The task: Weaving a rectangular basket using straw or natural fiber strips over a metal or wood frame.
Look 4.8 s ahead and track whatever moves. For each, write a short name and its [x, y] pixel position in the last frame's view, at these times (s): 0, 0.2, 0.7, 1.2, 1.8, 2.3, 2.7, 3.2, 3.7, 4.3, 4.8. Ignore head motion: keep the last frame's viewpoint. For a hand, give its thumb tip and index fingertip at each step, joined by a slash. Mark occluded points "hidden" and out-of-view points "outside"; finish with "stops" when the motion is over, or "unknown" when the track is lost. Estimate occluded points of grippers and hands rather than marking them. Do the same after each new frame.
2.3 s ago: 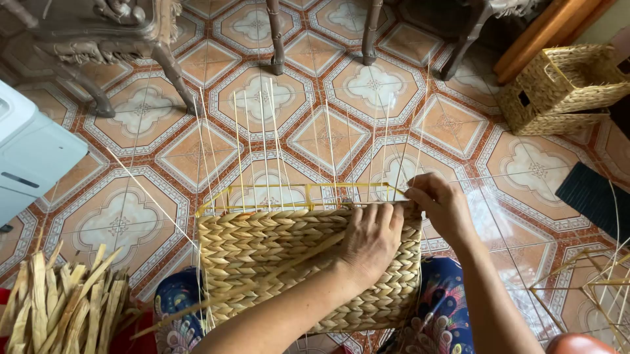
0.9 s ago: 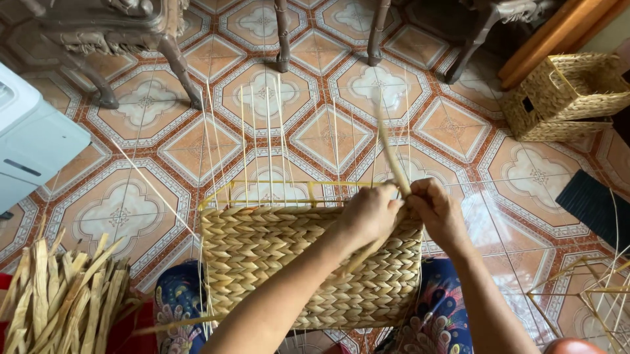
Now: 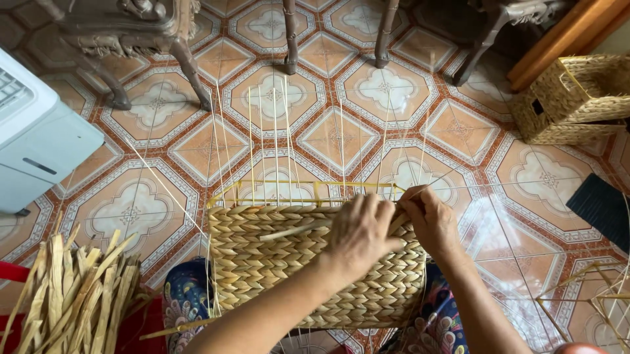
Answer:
long dried fiber strip: [202, 324] [286, 271] [286, 243] [321, 216] [269, 266] [336, 254] [302, 248] hidden hidden [304, 310] [327, 278]
short dried fiber strip: [300, 229] [301, 229] [284, 227] hidden hidden [365, 214] [359, 211] [350, 207] [341, 202] [337, 195] [354, 209]
left hand: [395, 239]/[385, 204] [372, 216]/[376, 206] [402, 229]/[390, 218] [392, 182]/[385, 184] [377, 200]/[355, 162] [356, 218]/[349, 219] [362, 229]/[370, 216] [384, 217]/[368, 211] [374, 221]/[369, 223] [376, 210]/[384, 210] [341, 206]/[334, 205]
right hand: [405, 202]/[409, 199] [417, 199]/[421, 192] [393, 201]/[397, 197] [401, 203]/[400, 198] [391, 201]/[383, 196] [390, 204]/[393, 199] [405, 199]/[405, 191] [381, 201]/[387, 194] [384, 203]/[386, 199] [387, 198]/[381, 193] [382, 204]/[384, 199]

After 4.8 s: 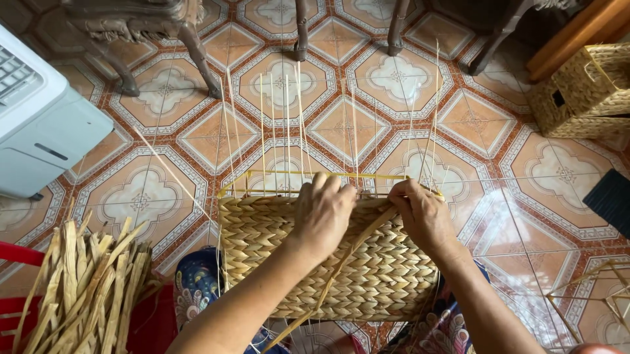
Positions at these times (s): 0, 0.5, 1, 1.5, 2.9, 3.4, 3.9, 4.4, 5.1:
long dried fiber strip: [338, 269] [296, 319] [356, 248] [325, 212] hidden [341, 221] [355, 209] [329, 185] [300, 215]
short dried fiber strip: [366, 202] hidden hidden hidden [356, 167] [344, 196] hidden hidden [345, 193]
left hand: [353, 198]/[346, 197] [378, 197]/[377, 187] [366, 201]/[374, 178] [365, 202]/[359, 171] [362, 203]/[363, 189] [335, 197]/[332, 190] [331, 211]/[335, 202] [338, 193]/[321, 180] [330, 190]/[342, 163]
right hand: [395, 196]/[397, 192] [397, 201]/[395, 189] [387, 191]/[389, 186] [378, 192]/[379, 190] [376, 192]/[380, 186] [366, 196]/[364, 189] [367, 194]/[376, 190] [355, 193]/[356, 188] [360, 188]/[353, 183]

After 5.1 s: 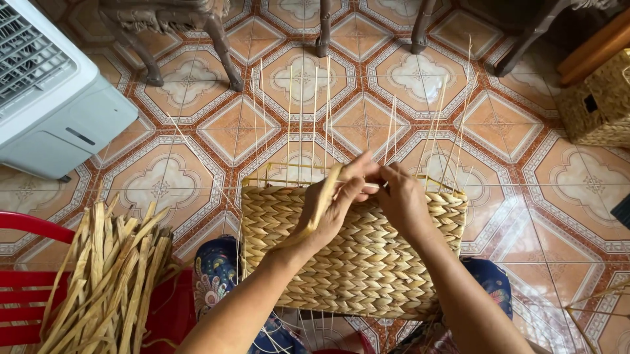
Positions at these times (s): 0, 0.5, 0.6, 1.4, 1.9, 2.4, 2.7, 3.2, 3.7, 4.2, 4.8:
long dried fiber strip: [321, 205] [346, 208] [346, 208] [240, 236] [363, 214] [332, 257] [334, 255] [317, 273] [303, 299] [336, 247] [336, 247]
short dried fiber strip: [366, 186] [351, 194] [351, 195] [346, 184] [343, 178] hidden hidden hidden hidden hidden hidden
left hand: [356, 180]/[367, 155] [336, 198]/[327, 190] [334, 200]/[326, 197] [344, 181]/[327, 175] [358, 229]/[352, 229] [356, 192]/[353, 188] [355, 191]/[353, 188] [365, 192]/[360, 192] [369, 197]/[360, 193] [342, 197]/[344, 192] [342, 199]/[342, 196]
right hand: [380, 182]/[373, 177] [372, 188]/[375, 185] [372, 188]/[377, 186] [364, 192]/[365, 184] [366, 196]/[368, 190] [373, 197]/[369, 188] [358, 163]/[360, 164] [370, 187]/[368, 189] [374, 188]/[370, 193] [372, 185]/[371, 189] [365, 185]/[362, 184]

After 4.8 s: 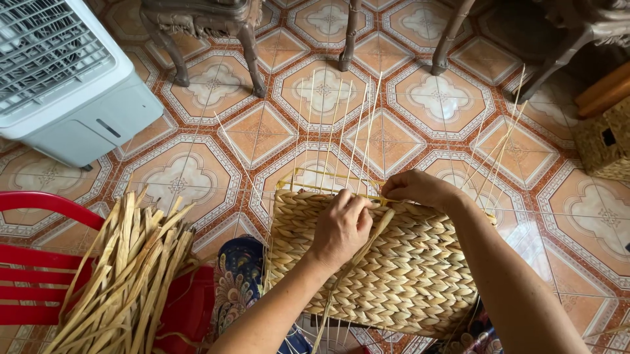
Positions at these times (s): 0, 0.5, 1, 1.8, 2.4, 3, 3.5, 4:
long dried fiber strip: [357, 257] [357, 257] [357, 257] [348, 252] [371, 227] [315, 171] [363, 85] [352, 203]
left hand: [365, 210]/[365, 207] [367, 209]/[364, 208] [376, 199]/[367, 204] [332, 197]/[328, 203] [380, 243]/[374, 196] [311, 170]/[332, 180] [373, 179]/[380, 188] [337, 208]/[329, 195]
right hand: [386, 196]/[383, 196] [387, 198]/[384, 199] [390, 190]/[388, 183] [385, 203]/[387, 171] [432, 204]/[433, 192] [381, 201]/[384, 196] [382, 193]/[382, 188] [372, 193]/[378, 192]

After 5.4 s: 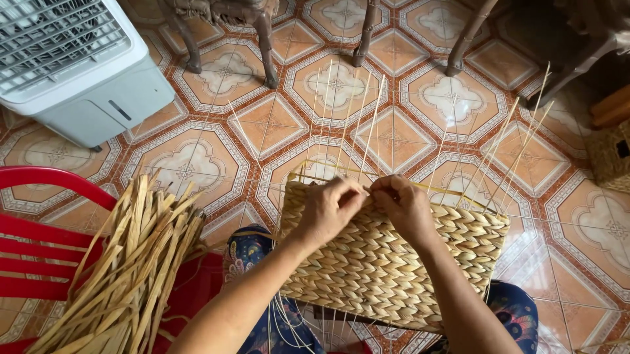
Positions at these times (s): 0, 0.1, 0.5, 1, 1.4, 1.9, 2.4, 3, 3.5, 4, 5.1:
rectangular woven basket on yellow wire frame: [388, 253] [387, 252] [391, 253] [387, 260] [403, 247] [403, 247] [403, 247] [395, 255] stops
long dried fiber strip: [372, 210] [372, 211] [270, 240] [321, 225] [319, 229] [319, 229] [319, 229] [319, 229] [371, 207] hidden hidden
fresh tan fiber strip: hidden hidden hidden hidden hidden hidden [155, 236] [242, 176] [254, 231] [262, 214] [295, 164]
left hand: [364, 196]/[359, 196] [369, 204]/[363, 201] [352, 192]/[348, 193] [289, 208]/[291, 202] [152, 245]/[148, 238] [194, 233]/[181, 234] [165, 225]/[163, 222] [251, 182]/[257, 168] [376, 198]/[375, 193] [377, 199]/[370, 196] [360, 200]/[353, 200]
right hand: [375, 195]/[372, 187] [373, 190]/[372, 187] [370, 191]/[375, 187] [390, 195]/[386, 189] [447, 238]/[449, 239] [447, 246]/[449, 248] [445, 247]/[444, 245] [404, 216]/[403, 203] [397, 200]/[400, 201] [390, 217]/[394, 215] [371, 187]/[373, 186]

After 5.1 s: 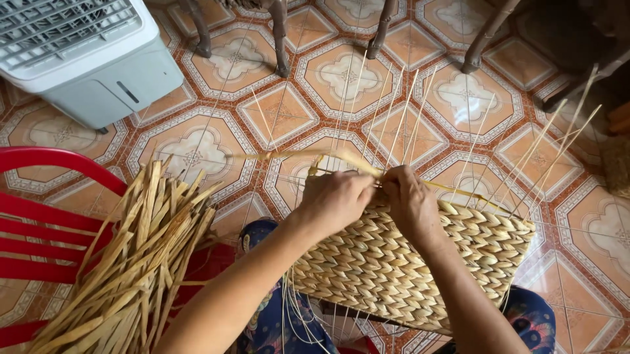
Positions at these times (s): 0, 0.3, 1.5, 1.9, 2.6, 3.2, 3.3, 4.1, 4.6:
long dried fiber strip: hidden [367, 111] hidden hidden [338, 189] [338, 165] [337, 128] [332, 183] hidden
fresh tan fiber strip: [310, 153] [315, 154] [336, 157] [310, 188] [326, 203] [297, 197] [280, 193] [325, 201] [228, 189]
left hand: [376, 192]/[368, 192] [387, 174]/[384, 175] [373, 191]/[354, 181] [374, 161]/[378, 165] [323, 196]/[313, 187] [304, 146]/[319, 163] [287, 121]/[319, 148] [316, 182]/[316, 177] [311, 183]/[311, 184]
right hand: [386, 180]/[388, 179] [395, 178]/[396, 177] [371, 179]/[372, 176] [381, 177]/[383, 177] [370, 180]/[375, 176] [360, 184]/[361, 178] [365, 176]/[365, 176] [359, 180]/[360, 179] [345, 185]/[347, 171]

